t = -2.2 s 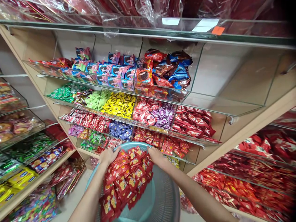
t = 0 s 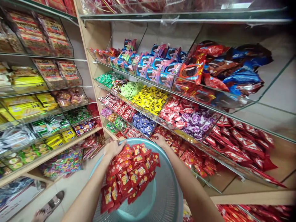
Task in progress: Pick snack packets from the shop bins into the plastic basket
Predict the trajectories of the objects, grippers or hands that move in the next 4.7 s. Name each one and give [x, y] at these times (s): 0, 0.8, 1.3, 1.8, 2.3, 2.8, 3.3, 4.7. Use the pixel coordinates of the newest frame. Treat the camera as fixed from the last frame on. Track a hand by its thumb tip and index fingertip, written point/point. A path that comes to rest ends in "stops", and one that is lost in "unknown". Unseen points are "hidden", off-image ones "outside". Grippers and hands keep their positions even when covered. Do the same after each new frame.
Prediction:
light blue plastic basket: [136, 187] [138, 184] [139, 184] [140, 184] [141, 183] [143, 182] stops
red snack packet: hidden hidden [170, 143] [163, 161] [167, 169] [172, 169] [176, 171] [164, 161]
left hand: [125, 142]/[119, 145] [128, 140]/[122, 145] [131, 139]/[125, 142] [135, 137]/[128, 140] [138, 138]/[131, 140] [141, 138]/[134, 139] [144, 138]/[137, 138] [141, 139]/[135, 140]
right hand: [152, 139]/[152, 136] [156, 143]/[156, 140] [174, 138]/[172, 139] [171, 161]/[168, 157] [171, 180]/[169, 170] [177, 181]/[181, 168] [185, 178]/[184, 167] [169, 160]/[167, 149]

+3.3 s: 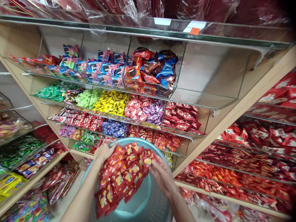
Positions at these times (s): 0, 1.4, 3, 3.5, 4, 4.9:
light blue plastic basket: [129, 186] [130, 186] [121, 188] [121, 187] [122, 187] [121, 193]
red snack packet: [148, 159] [142, 156] [135, 154] [135, 154] [135, 154] hidden
red snack packet: hidden hidden hidden hidden [143, 137] [131, 157]
left hand: [117, 143]/[111, 147] [115, 146]/[110, 150] [102, 153]/[97, 158] [102, 152]/[97, 156] [102, 152]/[95, 156] [100, 154]/[95, 159]
right hand: [154, 161]/[153, 153] [145, 154]/[141, 145] [137, 141]/[137, 141] [138, 142]/[140, 139] [142, 138]/[142, 137] [133, 152]/[134, 152]

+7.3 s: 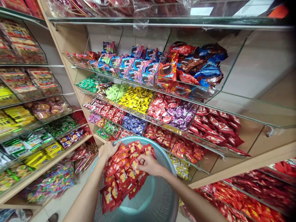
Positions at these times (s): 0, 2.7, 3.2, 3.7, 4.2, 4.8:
light blue plastic basket: [134, 184] [155, 186] [151, 189] [141, 175] [134, 173] [135, 170]
right hand: [138, 167]/[139, 164] [171, 153]/[172, 155] [151, 139]/[158, 142] [146, 136]/[152, 140] [141, 136]/[148, 141] [143, 137]/[148, 139]

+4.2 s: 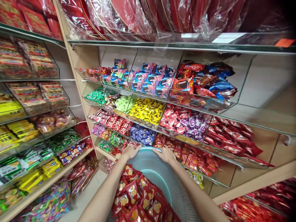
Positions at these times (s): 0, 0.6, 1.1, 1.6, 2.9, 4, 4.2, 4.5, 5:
light blue plastic basket: [150, 191] [151, 188] [150, 184] [149, 182] [152, 185] stops
small blue candy packet: hidden hidden hidden [144, 132] [144, 163] [145, 166] stops
right hand: [154, 148]/[160, 153] [156, 149]/[160, 151] [156, 144]/[157, 142] [144, 131]/[146, 131] [147, 166]/[145, 163] [145, 158]/[146, 158] [145, 144]/[146, 145] [146, 135]/[147, 138] [150, 133]/[149, 135]

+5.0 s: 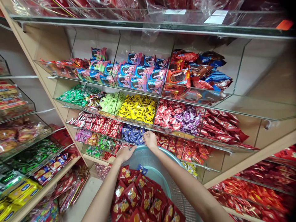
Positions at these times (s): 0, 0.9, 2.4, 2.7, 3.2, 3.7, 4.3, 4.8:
small blue candy packet: [143, 135] [140, 164] stops
small blue candy packet: hidden hidden [139, 143] [144, 153] [150, 166] [149, 168] stops
right hand: [144, 133]/[143, 136] [143, 161]/[144, 161] [144, 144]/[144, 146] [150, 151]/[150, 154] [156, 160]/[156, 162] [154, 160]/[154, 161] [146, 136]/[144, 134] [147, 134]/[145, 133]

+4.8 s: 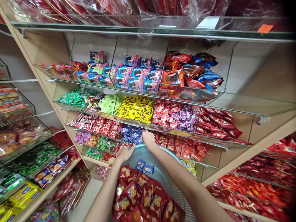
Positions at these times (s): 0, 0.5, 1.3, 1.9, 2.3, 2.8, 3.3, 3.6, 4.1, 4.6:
small blue candy packet: hidden [142, 134] [150, 158] [148, 165] [148, 166] [148, 166] [148, 166] [148, 166] hidden hidden
small blue candy packet: hidden hidden hidden hidden hidden hidden [139, 139] [142, 147] [143, 166] [144, 165]
right hand: [146, 134]/[144, 133] [145, 135]/[144, 134] [154, 156]/[151, 158] [151, 163]/[149, 164] [148, 149]/[146, 149] [134, 141]/[139, 140] [138, 140]/[141, 133] [144, 149]/[142, 145] [142, 158]/[141, 160] [145, 158]/[144, 157]

